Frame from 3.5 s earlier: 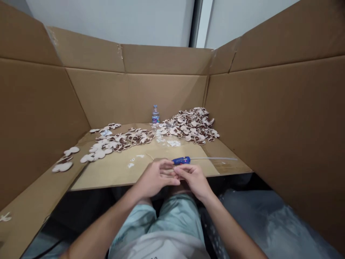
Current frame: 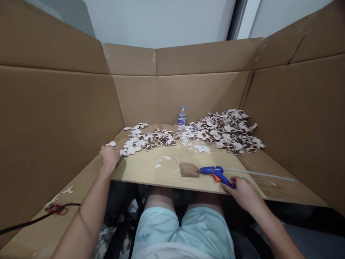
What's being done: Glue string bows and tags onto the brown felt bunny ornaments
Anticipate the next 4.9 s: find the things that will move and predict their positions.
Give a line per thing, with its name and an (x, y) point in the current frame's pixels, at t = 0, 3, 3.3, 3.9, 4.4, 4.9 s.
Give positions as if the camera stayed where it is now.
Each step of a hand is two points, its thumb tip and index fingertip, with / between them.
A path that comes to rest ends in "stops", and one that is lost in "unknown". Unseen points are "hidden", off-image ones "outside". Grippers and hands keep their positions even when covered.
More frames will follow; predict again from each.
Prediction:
blue hot glue gun: (216, 173) (214, 173) (214, 173) (214, 173) (218, 170) (217, 165)
brown felt bunny ornament: (160, 170) (160, 170) (160, 170) (160, 170) (155, 163) (166, 167)
left hand: (121, 150)/(119, 150) (276, 229)/(267, 218) outside/(232, 240) (156, 164)/(158, 160) (157, 163)/(157, 158) (169, 170)/(158, 170)
right hand: (223, 182)/(228, 186) (203, 202)/(195, 230) (210, 177)/(217, 180) (236, 172)/(233, 172) (225, 179)/(223, 179) (215, 180)/(216, 170)

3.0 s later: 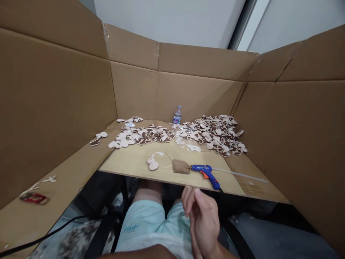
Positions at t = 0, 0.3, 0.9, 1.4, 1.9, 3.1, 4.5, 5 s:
blue hot glue gun: (205, 171) (205, 171) (205, 171) (207, 168) (209, 162) (202, 167) (204, 171) (204, 171)
brown felt bunny ornament: (153, 164) (153, 164) (153, 164) (149, 157) (163, 161) (169, 165) (139, 154) (136, 154)
left hand: (252, 218)/(245, 210) outside/(218, 227) (151, 157)/(153, 154) (151, 157)/(151, 152) (165, 163)/(154, 163) (170, 170)/(161, 172) (140, 152)/(140, 150) (137, 153)/(139, 150)
right hand: (197, 193)/(188, 218) (203, 172)/(209, 176) (223, 170)/(220, 171) (212, 176)/(210, 176) (205, 176)/(206, 168) (203, 178)/(202, 168) (164, 177)/(160, 170) (147, 160)/(147, 157)

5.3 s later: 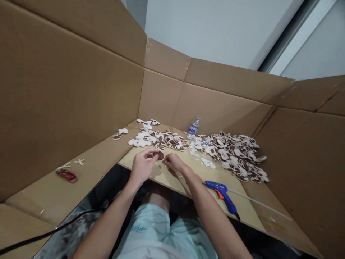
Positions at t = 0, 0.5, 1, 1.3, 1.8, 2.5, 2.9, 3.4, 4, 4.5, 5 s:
brown felt bunny ornament: (158, 155) (159, 154) (159, 155) (159, 154) (169, 154) (176, 159) (176, 162) (172, 163) (178, 166) (187, 182) hidden
small white tag: hidden hidden (169, 159) (172, 158) (178, 164) (180, 170) (180, 173) (180, 175) (180, 177) (187, 193) hidden
left hand: (160, 155)/(161, 152) (159, 155)/(160, 152) (160, 154)/(162, 153) (160, 153)/(162, 149) (172, 164)/(175, 155) (178, 170)/(181, 163) (176, 173)/(177, 166) (175, 177)/(170, 168) (177, 173)/(182, 170) (186, 186)/(173, 182) (177, 167)/(170, 163)
right hand: (161, 163)/(161, 160) (165, 159)/(164, 157) (168, 154)/(168, 152) (170, 150)/(171, 150) (181, 167)/(187, 168) (182, 170)/(192, 175) (188, 178)/(198, 171) (212, 183)/(207, 178) (197, 180)/(203, 173) (190, 181)/(200, 165) (246, 160)/(267, 154)

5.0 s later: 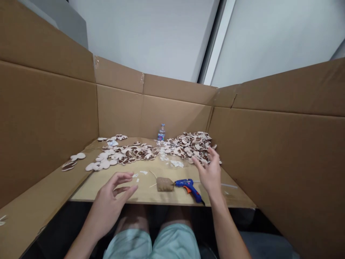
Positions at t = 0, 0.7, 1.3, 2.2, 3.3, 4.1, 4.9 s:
blue hot glue gun: (188, 185) (188, 185) (188, 185) (188, 185) (188, 185) (189, 181) (183, 179)
brown felt bunny ornament: hidden hidden hidden hidden hidden (158, 183) (156, 191)
left hand: (136, 183)/(130, 181) (160, 229)/(164, 220) (159, 245)/(161, 240) (158, 247)/(160, 238) (153, 150)/(152, 148) (157, 184)/(155, 182) (158, 190)/(156, 179)
right hand: (193, 156)/(206, 148) (167, 218)/(169, 207) (165, 230)/(165, 219) (163, 238)/(165, 230) (197, 179)/(200, 177) (196, 189)/(193, 186) (185, 193)/(188, 176)

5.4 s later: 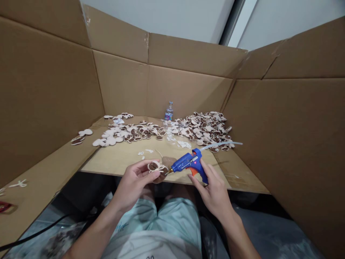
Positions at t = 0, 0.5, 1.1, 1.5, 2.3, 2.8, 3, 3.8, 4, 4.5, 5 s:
blue hot glue gun: (191, 160) (193, 161) (194, 161) (195, 161) (196, 161) (199, 157) (198, 164) (194, 167) stops
brown felt bunny ornament: (158, 171) (158, 172) (158, 172) (158, 172) (159, 172) (156, 170) (145, 162) (122, 152) (121, 151) (133, 152) (143, 159)
small white tag: (143, 158) hidden hidden hidden hidden hidden hidden hidden hidden (146, 177) (161, 177)
left hand: (161, 172)/(160, 163) (160, 172)/(157, 162) (161, 173)/(157, 164) (161, 173)/(158, 164) (162, 173)/(158, 165) (158, 170)/(157, 162) (147, 161)/(146, 152) (124, 151)/(118, 152) (122, 151)/(119, 151) (133, 156)/(135, 153) (143, 167)/(145, 161)
right hand: (193, 175)/(196, 158) (195, 174)/(198, 158) (197, 174)/(199, 158) (197, 174)/(200, 158) (198, 173)/(201, 157) (198, 167)/(202, 160) (197, 170)/(201, 170) (133, 174)/(136, 164) (137, 182)/(135, 176) (148, 176)/(155, 173) (163, 176)/(170, 175)

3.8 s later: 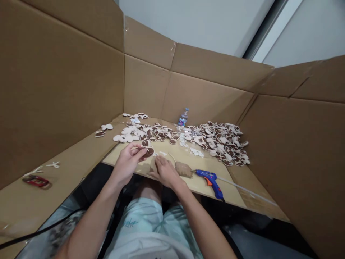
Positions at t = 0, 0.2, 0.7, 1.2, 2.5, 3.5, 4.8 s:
brown felt bunny ornament: (147, 150) (146, 148) (159, 151) (171, 160) (176, 166) (179, 172) (191, 208)
small white tag: hidden hidden (166, 177) (187, 180) (189, 176) (187, 184) (199, 217)
left hand: (150, 149)/(143, 149) (148, 148)/(144, 148) (159, 155)/(161, 152) (171, 167)/(173, 162) (176, 176)/(182, 172) (181, 184)/(183, 182) (187, 210)/(185, 195)
right hand: (149, 173)/(152, 163) (152, 180)/(151, 175) (168, 177)/(174, 175) (188, 179)/(195, 180) (191, 187)/(195, 186) (188, 185)/(198, 178) (195, 191)/(191, 200)

